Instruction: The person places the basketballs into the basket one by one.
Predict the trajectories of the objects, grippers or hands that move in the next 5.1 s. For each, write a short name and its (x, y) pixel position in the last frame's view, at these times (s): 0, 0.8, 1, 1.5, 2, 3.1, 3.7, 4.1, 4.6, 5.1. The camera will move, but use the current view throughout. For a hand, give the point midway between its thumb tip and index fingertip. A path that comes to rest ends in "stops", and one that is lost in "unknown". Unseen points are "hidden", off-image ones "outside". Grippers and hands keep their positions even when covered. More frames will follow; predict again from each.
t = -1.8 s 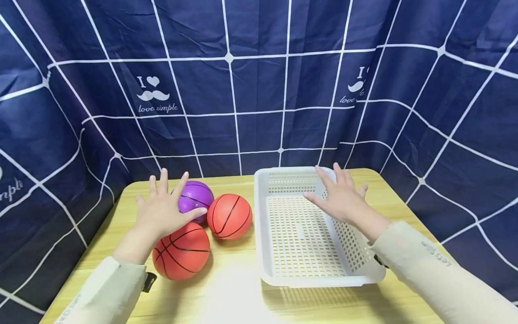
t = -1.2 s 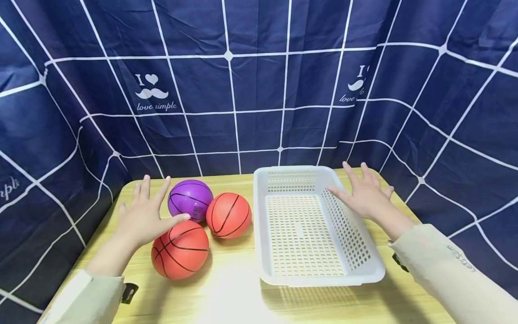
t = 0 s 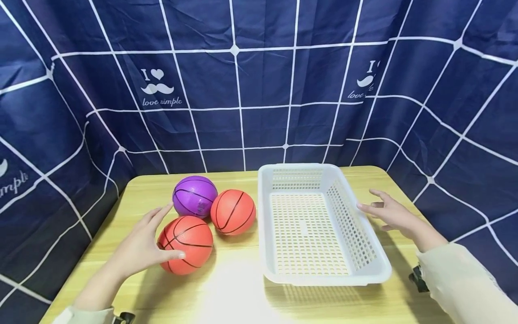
orange basketball: (186, 245) (187, 244) (187, 244) (187, 244) (179, 235) (237, 179) (277, 173) (295, 173) (309, 179) (316, 181)
left hand: (185, 229) (190, 242) (190, 243) (190, 242) (181, 232) (240, 175) (282, 166) (302, 167) (318, 172) (323, 172)
right hand: (375, 198) (368, 208) stops

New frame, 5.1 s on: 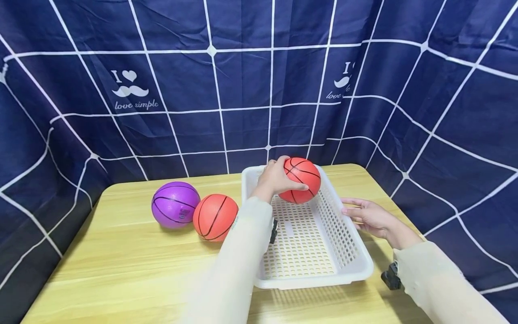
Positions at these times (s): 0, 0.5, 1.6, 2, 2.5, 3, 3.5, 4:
orange basketball: (299, 181) (299, 186) (303, 193) stops
left hand: (305, 171) (306, 178) (311, 183) (309, 182) (300, 166) (275, 154) (251, 155) (232, 177)

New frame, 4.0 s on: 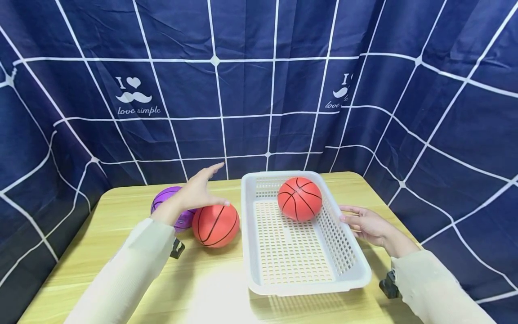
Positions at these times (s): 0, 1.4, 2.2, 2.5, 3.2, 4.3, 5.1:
orange basketball: (216, 224) (218, 227) (217, 216) (214, 209) (224, 194) (291, 214) (316, 235)
left hand: (233, 183) (224, 220) (221, 210) (218, 203) (224, 187) (295, 206) (320, 227)

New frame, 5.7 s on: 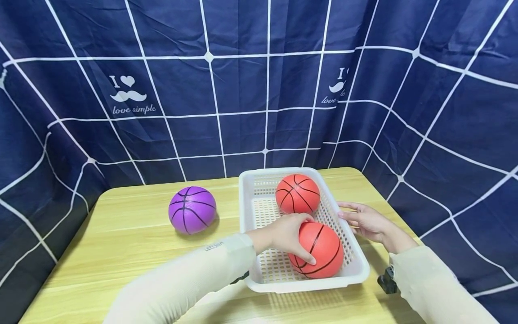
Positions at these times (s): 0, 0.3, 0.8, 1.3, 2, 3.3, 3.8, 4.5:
orange basketball: (316, 250) (319, 250) (315, 250) (310, 251) (302, 249) stops
left hand: (323, 243) (326, 242) (324, 240) (323, 240) (312, 228) (212, 178) (198, 193) (201, 208)

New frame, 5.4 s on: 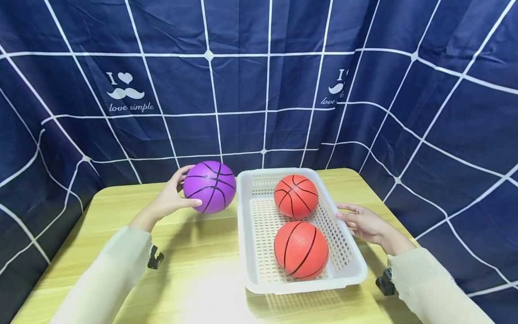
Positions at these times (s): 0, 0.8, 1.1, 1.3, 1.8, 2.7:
purple basketball: (210, 187) (261, 193) (263, 197) (265, 200) (269, 207) (269, 214)
left hand: (205, 184) (259, 188) (263, 194) (265, 195) (269, 203) (264, 214)

